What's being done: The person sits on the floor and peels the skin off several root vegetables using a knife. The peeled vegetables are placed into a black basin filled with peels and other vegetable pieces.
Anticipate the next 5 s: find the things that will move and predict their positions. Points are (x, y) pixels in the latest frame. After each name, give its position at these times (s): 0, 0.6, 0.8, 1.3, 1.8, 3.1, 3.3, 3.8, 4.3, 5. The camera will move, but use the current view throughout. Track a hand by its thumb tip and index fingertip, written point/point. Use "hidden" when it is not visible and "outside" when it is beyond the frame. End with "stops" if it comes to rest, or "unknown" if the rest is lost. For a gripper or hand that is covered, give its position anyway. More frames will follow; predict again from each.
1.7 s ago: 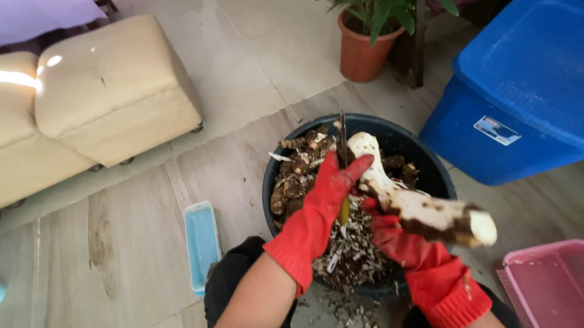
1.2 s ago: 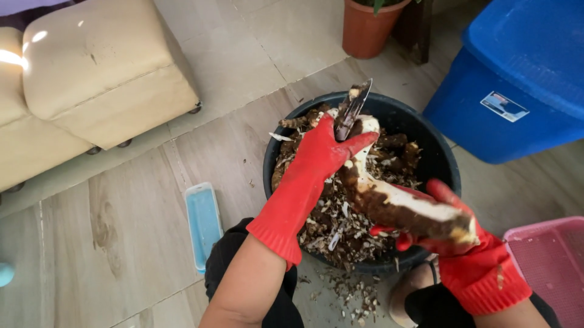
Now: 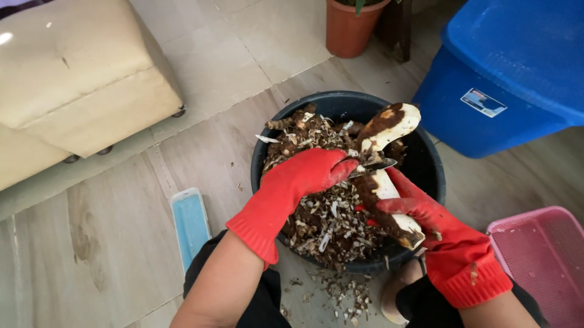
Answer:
curved, partly peeled root vegetable: (378, 178) (377, 175) (376, 178) (389, 165) (378, 167) (388, 162) (387, 159) (378, 158) (363, 164) (351, 219)
yellow-handled peeler: (360, 169) (358, 160) (358, 166) (369, 174) (368, 153) (371, 158) (371, 156) (368, 166) hidden hidden
left hand: (351, 164)/(344, 160) (347, 156)/(339, 154) (349, 161)/(341, 161) (362, 174)/(352, 176) (359, 154)/(349, 149) (365, 171)/(355, 164) (361, 159)/(350, 153) (361, 171)/(352, 177) (341, 155)/(328, 152) (319, 219)/(311, 217)
right hand: (370, 206)/(373, 162) (368, 204)/(379, 160) (366, 203)/(377, 161) (362, 190)/(382, 146) (357, 199)/(376, 154) (365, 190)/(380, 152) (363, 189)/(377, 159) (357, 190)/(372, 163) (361, 173)/(376, 165) (354, 222)/(349, 226)

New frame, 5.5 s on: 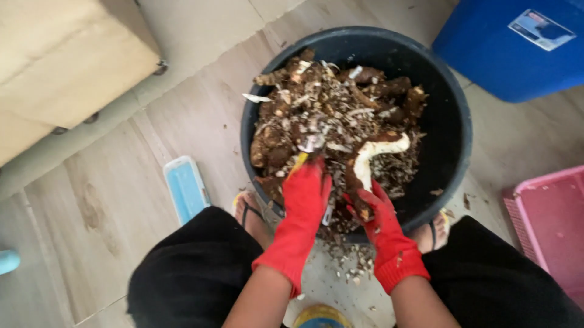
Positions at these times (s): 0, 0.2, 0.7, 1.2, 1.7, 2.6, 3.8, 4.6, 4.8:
curved, partly peeled root vegetable: (362, 164) (370, 164) (375, 177) (351, 189) (360, 187) (350, 192) (341, 218) stops
white-handled metal Y-peeler: (328, 211) (328, 205) (328, 185) (333, 189) (340, 185) (337, 192) (323, 173) (338, 192) (343, 199)
left hand: (330, 179)/(317, 169) (332, 216)/(329, 201) (325, 198)/(324, 176) (332, 215)/(331, 193) (338, 204)/(336, 185) (340, 220)/(334, 196) (306, 184)/(316, 179) (315, 209)/(332, 199) (315, 210)/(334, 203)
right hand: (358, 190)/(368, 178) (361, 190)/(371, 175) (346, 196)/(355, 177) (325, 205)/(331, 189) (330, 206)/(338, 193) (333, 214)/(333, 201) (370, 172)/(365, 167) (396, 167)/(409, 147) (400, 178)/(412, 158)

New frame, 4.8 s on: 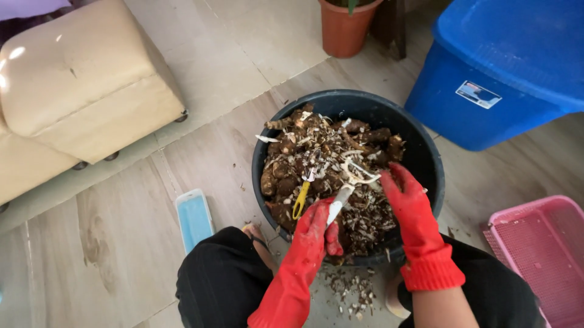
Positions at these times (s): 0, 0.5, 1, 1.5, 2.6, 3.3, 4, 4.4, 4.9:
curved, partly peeled root vegetable: (345, 223) hidden hidden hidden hidden hidden (335, 210) (346, 203) (351, 202)
white-handled metal Y-peeler: (343, 195) (354, 203) (350, 208) (345, 218) (346, 204) (337, 203) (326, 233) (338, 201) (339, 194)
left hand: (321, 204)/(336, 202) (332, 213)/(348, 209) (326, 218)/(345, 218) (326, 223)/(350, 220) (324, 213)/(337, 205) (318, 214)/(330, 202) (325, 246)/(319, 231) (340, 217)/(333, 201) (338, 208)/(336, 194)
right hand: (384, 173)/(392, 164) (398, 173)/(360, 171) (388, 190)/(355, 178) (366, 206)/(351, 200) (378, 179)/(371, 170) (392, 170)/(392, 163) (322, 228)/(339, 215) (324, 215)/(339, 208) (332, 219)/(344, 210)

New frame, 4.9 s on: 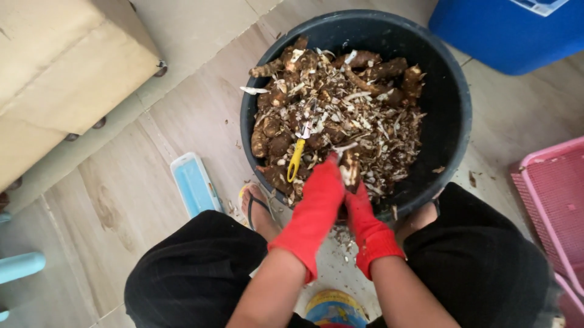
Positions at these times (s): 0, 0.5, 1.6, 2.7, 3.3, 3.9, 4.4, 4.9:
curved, partly peeled root vegetable: (350, 171) (349, 171) (343, 170) (338, 166) (340, 166) (349, 167) (348, 163) (341, 169)
white-handled metal Y-peeler: (338, 159) (334, 157) (338, 179) (325, 178) (332, 179) (339, 160) stops
left hand: (337, 176)/(335, 159) (332, 172)/(332, 161) (335, 197)/(332, 178) (323, 199)/(320, 181) (332, 192)/(329, 180) (339, 170)/(337, 159) (336, 165)/(333, 161) (333, 170)/(330, 165)
right hand: (333, 185)/(347, 171) (327, 187)/(345, 172) (322, 186)/(343, 174) (318, 187)/(333, 172) (320, 181)/(338, 174) (335, 178)/(342, 180) (329, 186)/(346, 179) (324, 193)/(344, 178)

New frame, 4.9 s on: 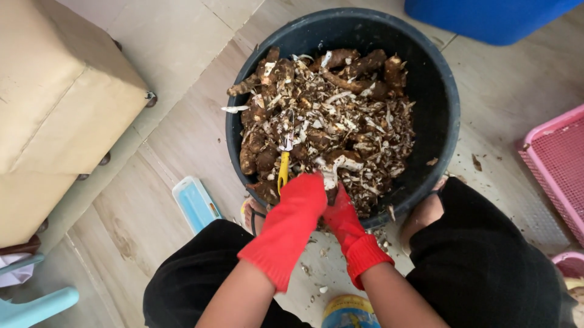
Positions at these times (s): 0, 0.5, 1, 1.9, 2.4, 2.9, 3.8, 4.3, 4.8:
curved, partly peeled root vegetable: (331, 177) (333, 175) (331, 179) (337, 181) (340, 176) (345, 176) (356, 175) (359, 173) (362, 170)
white-handled metal Y-peeler: (322, 169) (326, 165) (324, 168) (321, 173) (324, 170) (332, 170) (342, 169) (344, 164) (349, 186)
left hand: (318, 182)/(318, 175) (322, 175)/(321, 174) (322, 171)/(319, 167) (316, 178)/(317, 173) (320, 172)/(319, 168) (331, 182)/(332, 176) (337, 183)/(335, 172) (336, 183)/(338, 171) (346, 205)/(347, 191)
right hand: (315, 204)/(337, 184) (315, 203)/(337, 185) (316, 205)/(339, 186) (325, 206)/(342, 188) (324, 205)/(337, 189) (329, 203)/(339, 187) (358, 162)/(344, 170) (368, 187)/(355, 179) (352, 177)/(354, 167)

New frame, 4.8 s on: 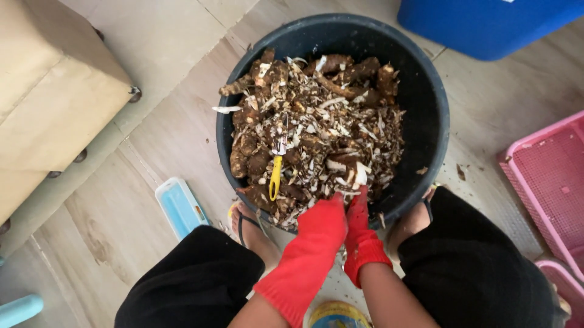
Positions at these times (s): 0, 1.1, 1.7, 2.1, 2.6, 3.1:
left hand: (338, 214)/(339, 198) (334, 200)/(331, 189) (331, 203)/(331, 195) (324, 204)/(326, 196) (327, 200)/(328, 195) (329, 199)/(329, 195)
right hand: (343, 184)/(345, 174) (330, 194)/(357, 182) (332, 197)/(356, 184) (352, 172)/(348, 184) (365, 180)/(348, 187) (363, 179)/(345, 186)

